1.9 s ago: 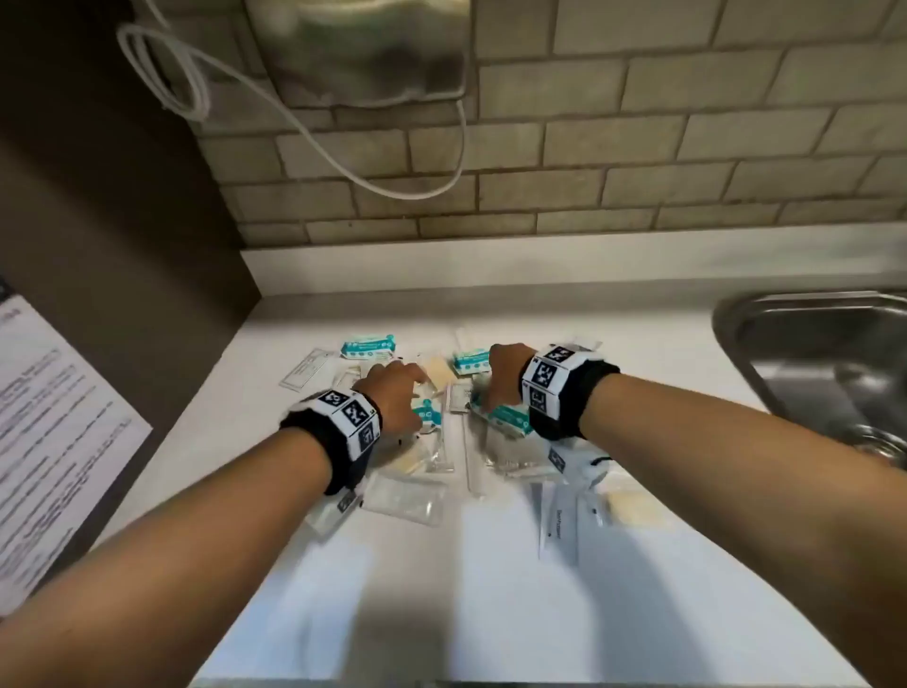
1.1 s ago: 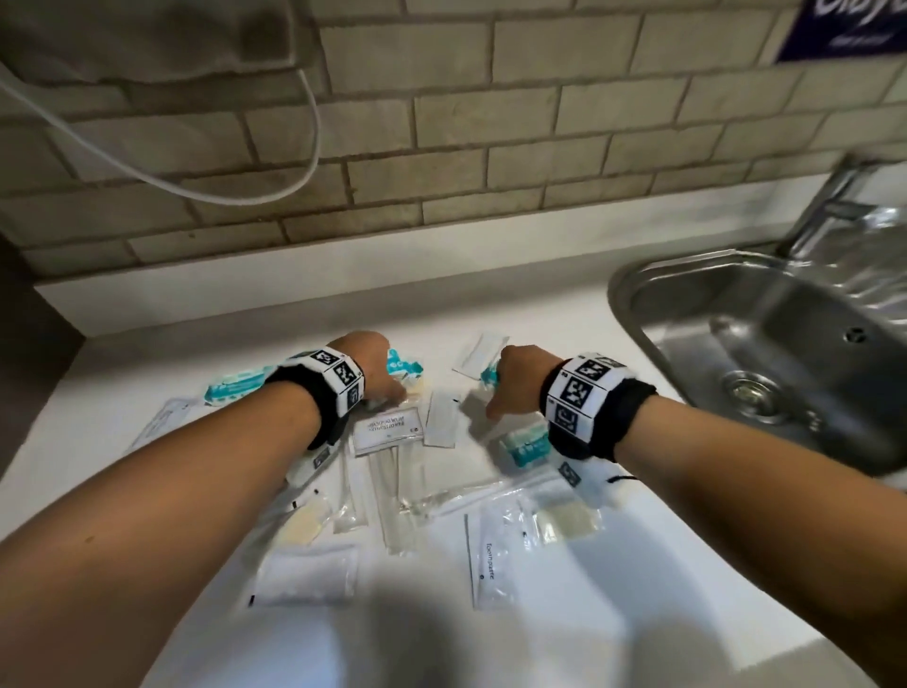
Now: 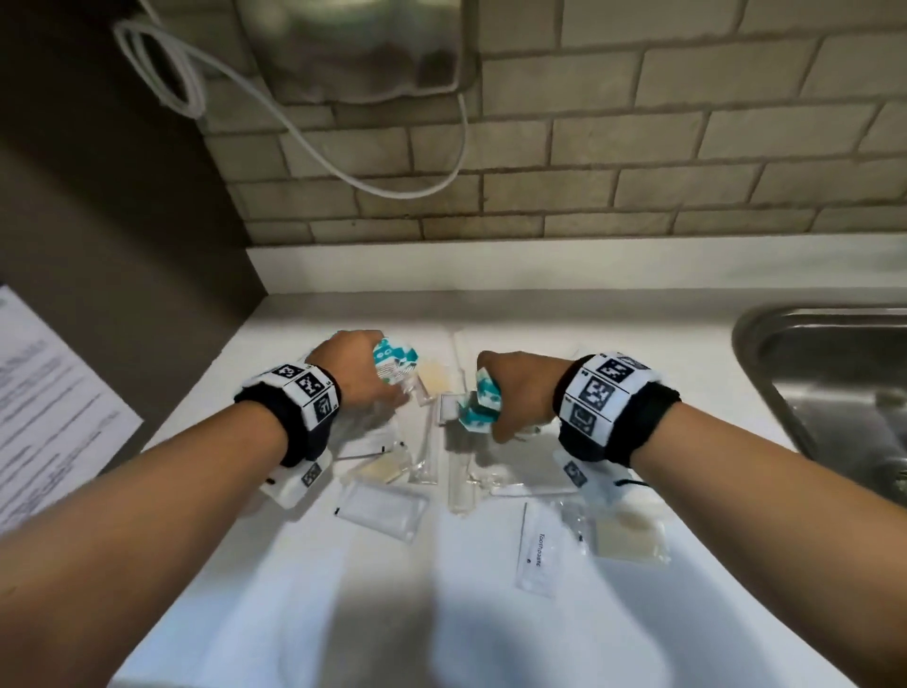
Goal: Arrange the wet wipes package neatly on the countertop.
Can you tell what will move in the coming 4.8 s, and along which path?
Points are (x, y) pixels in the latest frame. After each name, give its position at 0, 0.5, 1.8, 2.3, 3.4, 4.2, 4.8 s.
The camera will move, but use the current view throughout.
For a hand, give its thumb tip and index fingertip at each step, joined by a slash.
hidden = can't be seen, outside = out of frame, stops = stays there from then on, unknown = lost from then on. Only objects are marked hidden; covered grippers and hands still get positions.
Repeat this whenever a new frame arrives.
teal wet wipes pack: (475, 416) (429, 409) (604, 425) (620, 424) (606, 451) (620, 460) (620, 460)
teal wet wipes pack: (483, 403) (419, 374) (649, 362) (649, 362) (601, 412) (611, 427) (611, 427)
teal wet wipes pack: (488, 387) (435, 374) (650, 382) (655, 317) (641, 375) stops
teal wet wipes pack: (395, 369) (385, 346) (624, 350) (577, 358) (591, 336) (615, 332) (610, 366)
teal wet wipes pack: (397, 357) (387, 337) (626, 341) (580, 350) (594, 327) (583, 313) (588, 314)
teal wet wipes pack: (387, 349) (389, 333) (619, 336) (573, 346) (584, 319) (580, 305) (596, 303)
left hand: (408, 392)/(383, 352) (369, 358)/(376, 338) (630, 373)/(618, 352) (579, 378)/(577, 353) (605, 371)/(587, 323) (617, 347)/(589, 315) (587, 300)/(585, 295)
right hand: (494, 438)/(484, 391) (434, 422)/(435, 384) (629, 435)/(622, 381) (616, 342)/(645, 316) (641, 463)/(619, 428) (621, 330)/(619, 319) (637, 360)/(631, 354)

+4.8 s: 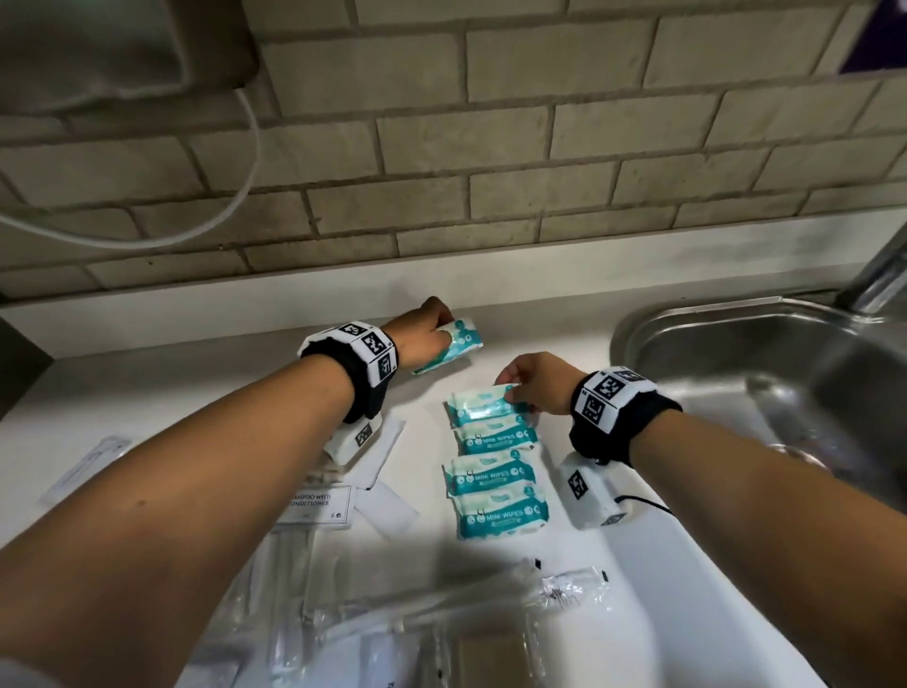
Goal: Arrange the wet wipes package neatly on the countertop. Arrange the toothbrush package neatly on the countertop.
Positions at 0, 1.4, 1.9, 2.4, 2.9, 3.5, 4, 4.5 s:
teal wet wipes pack: (500, 512) (500, 512) (500, 512) (500, 512) (500, 512) (499, 532) (502, 544) (502, 544)
teal wet wipes pack: (489, 474) (489, 474) (489, 474) (492, 490) (490, 490) (496, 498) stops
teal wet wipes pack: (496, 436) (496, 436) (490, 465) stops
teal wet wipes pack: (482, 406) (484, 437) stops
teal wet wipes pack: (451, 349) (474, 412) stops
teal wet wipes pack: (459, 335) (475, 397) stops
toothbrush in clear wrapper: (439, 599) (439, 599) (439, 599) (439, 599) (439, 599) (439, 599) (505, 604) (454, 585)
toothbrush in clear wrapper: (489, 607) (489, 607) (489, 607) (489, 607) (489, 607) (489, 607) (504, 604) (440, 572)
left hand: (444, 336)/(445, 326) (454, 421)/(448, 399) (466, 478)/(445, 486) (467, 501)/(457, 498) (472, 500)/(452, 497) (476, 512)/(460, 485) (468, 628)/(441, 603) (425, 497)/(414, 498)
right hand: (509, 398)/(502, 391) (504, 416)/(505, 398) (509, 472)/(534, 479) (509, 487)/(522, 484) (516, 515)/(535, 503) (517, 550)/(534, 532) (593, 627)/(561, 600) (481, 517)/(502, 482)

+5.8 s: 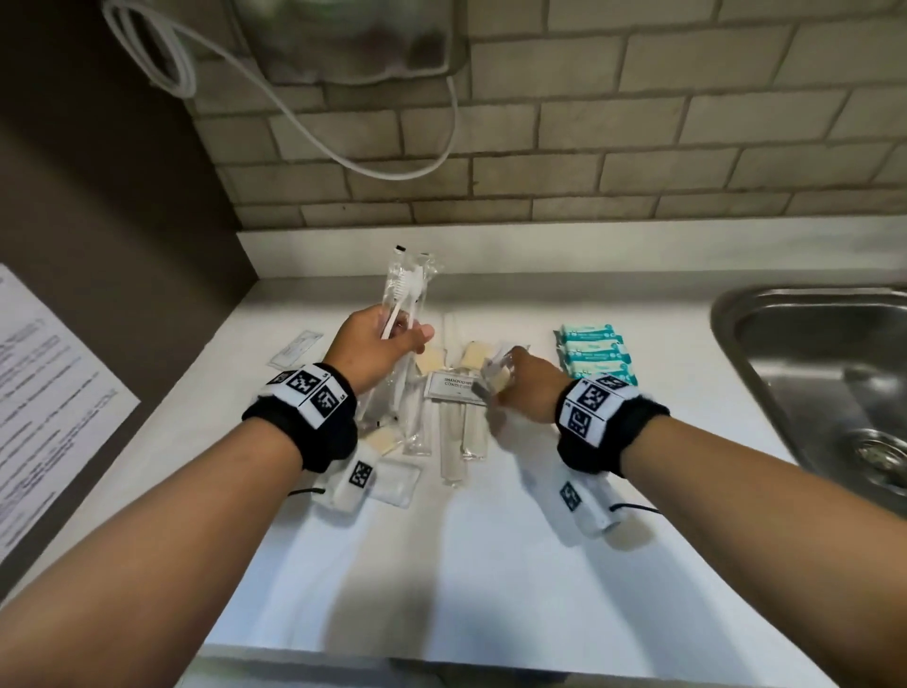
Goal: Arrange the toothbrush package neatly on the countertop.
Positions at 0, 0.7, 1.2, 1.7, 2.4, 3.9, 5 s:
toothbrush in clear wrapper: (408, 319) (373, 303) (334, 298) (475, 339) (532, 365) (534, 368) (528, 351)
toothbrush in clear wrapper: (393, 315) (358, 299) (317, 296) (450, 333) (502, 373) (500, 382) (495, 344)
toothbrush in clear wrapper: (292, 409) (292, 409) (292, 409) (292, 409) (292, 409) (292, 409) (269, 406)
wrapped beige soap bar: (497, 377) hidden hidden (319, 335) stops
wrapped beige soap bar: (429, 360) (381, 354) hidden hidden hidden hidden hidden
white shampoo sachet: (456, 386) (456, 386) (456, 386) (456, 386) (456, 386) (456, 386) (289, 378)
left hand: (429, 324)/(419, 337) (381, 313)/(374, 319) (339, 308)/(331, 308) (458, 305)/(457, 316) (517, 355)/(502, 353) (512, 410)/(505, 366) (253, 370)/(257, 370)
right hand: (488, 403)/(502, 370) (361, 410)/(401, 362) (308, 401)/(353, 368) (478, 360)/(484, 341) (543, 387)/(546, 369) (535, 430)/(534, 384) (319, 405)/(306, 403)

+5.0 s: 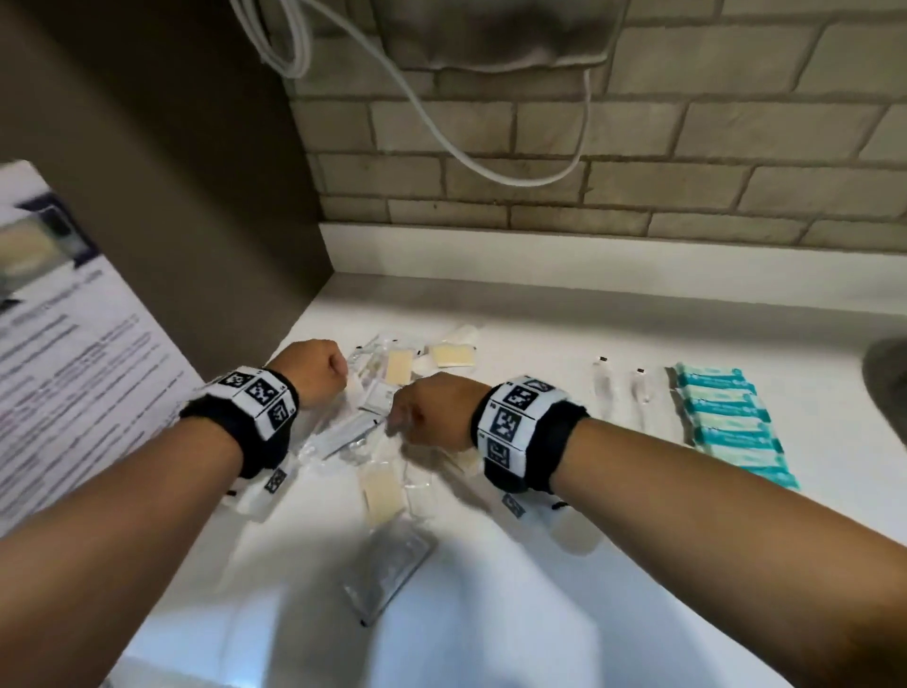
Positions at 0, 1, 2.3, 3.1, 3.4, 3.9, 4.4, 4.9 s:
toothbrush in clear wrapper: (333, 404) (352, 336) (430, 351) (542, 411) (554, 426) (561, 431) stops
toothbrush in clear wrapper: hidden (339, 344) (422, 329) (541, 376) (548, 384) (528, 376) (533, 425) (534, 417)
white shampoo sachet: (380, 399) hidden hidden (412, 389) stops
left hand: (338, 382)/(343, 382) (328, 362)/(313, 351) (435, 357)/(425, 364) (551, 415)/(536, 416) (556, 421)/(546, 425) (530, 374)/(531, 390) (538, 401)/(530, 417) (575, 454)/(566, 406)
right hand: (414, 434)/(397, 429) (337, 299)/(350, 286) (473, 400)/(493, 366) (569, 440)/(571, 413) (572, 468)/(581, 426) (567, 443)/(555, 397) (560, 470)/(563, 421) (578, 474)/(571, 404)

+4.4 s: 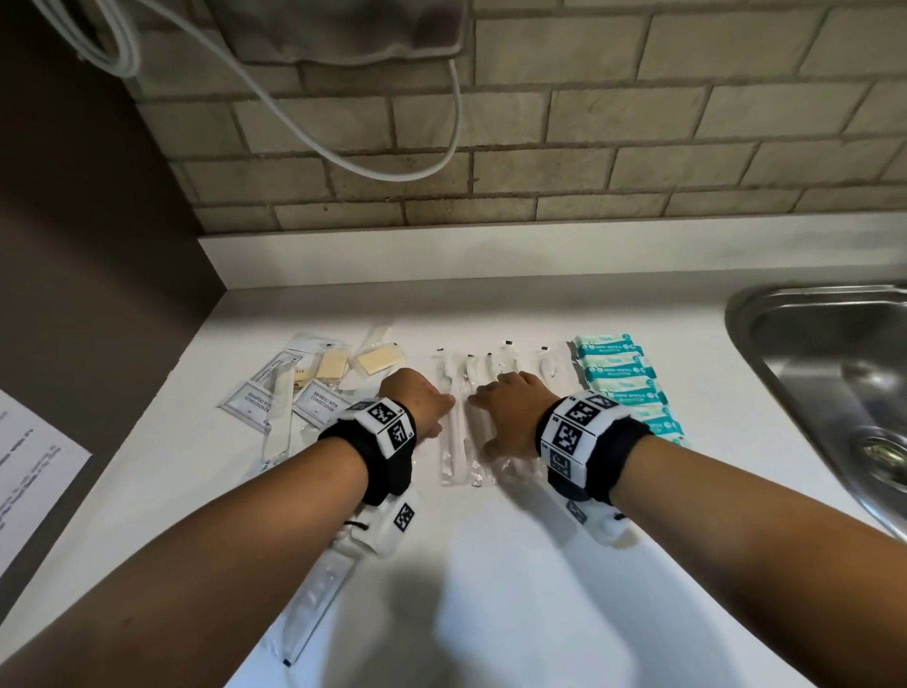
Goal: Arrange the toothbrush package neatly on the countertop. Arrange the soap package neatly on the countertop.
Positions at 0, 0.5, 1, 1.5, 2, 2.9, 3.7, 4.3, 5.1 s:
toothbrush in clear wrapper: (510, 362) (509, 367) (509, 366) (511, 379) (514, 381) (509, 365) (507, 362) (507, 363) (512, 377)
toothbrush in clear wrapper: (475, 418) (477, 417) (474, 413) (482, 407) (494, 409) (475, 411) (475, 411) (474, 395) (480, 377)
toothbrush in clear wrapper: (446, 418) (446, 410) (439, 402) (440, 392) (440, 386) (445, 405) (441, 402) (442, 410) (437, 377)
left hand: (448, 394)/(442, 412) (488, 439)/(477, 394) (477, 442)/(473, 390) (509, 444)/(503, 383) (516, 459)/(505, 396) (482, 433)/(468, 384) (476, 441)/(464, 386) (453, 444)/(443, 397) (310, 352)/(322, 342)
right hand: (475, 458)/(475, 410) (491, 458)/(479, 392) (482, 458)/(483, 416) (522, 443)/(511, 380) (528, 461)/(519, 396) (496, 454)/(491, 386) (480, 459)/(479, 398) (463, 470)/(469, 418) (366, 468)/(378, 448)

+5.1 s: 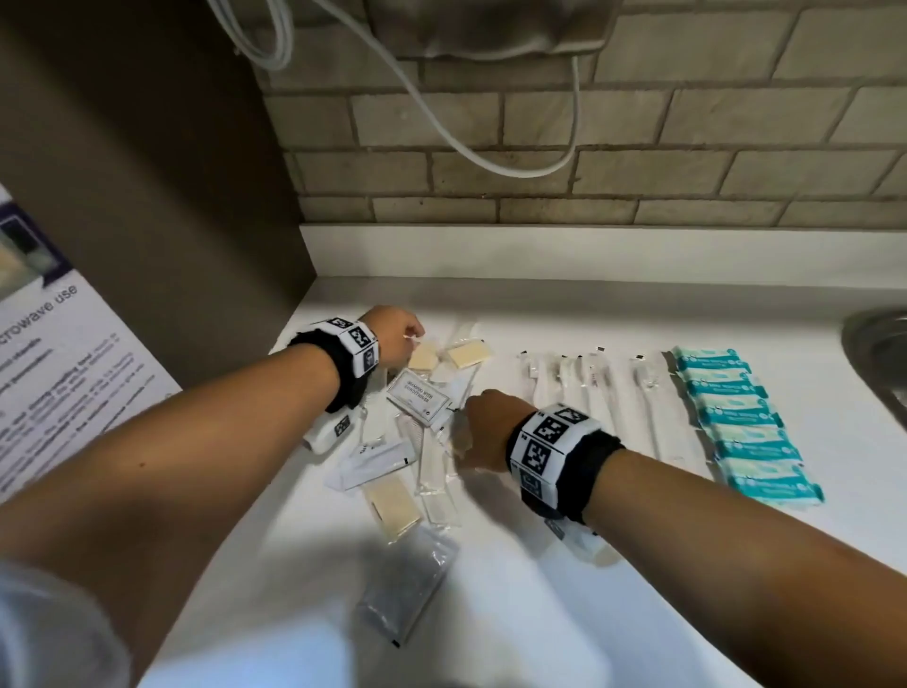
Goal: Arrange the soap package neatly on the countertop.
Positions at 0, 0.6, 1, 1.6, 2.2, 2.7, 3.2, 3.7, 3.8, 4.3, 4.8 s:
wrapped beige soap bar: (422, 356) (410, 347) (402, 341) (370, 363) (333, 394) (325, 400) (343, 360) (318, 362) (318, 357) (314, 352) (338, 376)
wrapped beige soap bar: (468, 353) (463, 369) (467, 363) (389, 372) (335, 398) (327, 404) (345, 364) (320, 367) (321, 362) (317, 356) (340, 380)
wrapped beige soap bar: (391, 505) (391, 505) (391, 505) (391, 505) (368, 478) (347, 454) (366, 363) (320, 360) (320, 355) (315, 349) (340, 372)
wrapped beige soap bar: (394, 368) (394, 368) (394, 368) (394, 368) (394, 368) (394, 368) (394, 368) (394, 368) (394, 368) (375, 368) (382, 360)
left hand: (409, 341)/(418, 332) (414, 371)/(413, 352) (407, 320)/(413, 319) (379, 311)/(393, 342) (323, 372)/(325, 358) (314, 378)/(325, 371) (338, 349)/(334, 336) (313, 353)/(309, 339) (315, 350)/(312, 335) (313, 343)/(310, 331) (335, 359)/(335, 351)
right hand: (463, 461)/(472, 442) (493, 390)/(478, 361) (489, 379)/(484, 359) (390, 382)/(388, 345) (365, 530)/(379, 503) (351, 489)/(364, 441) (372, 382)/(379, 343) (343, 441)/(346, 429) (342, 438)/(341, 429) (382, 374)/(382, 359) (381, 378)/(392, 351)

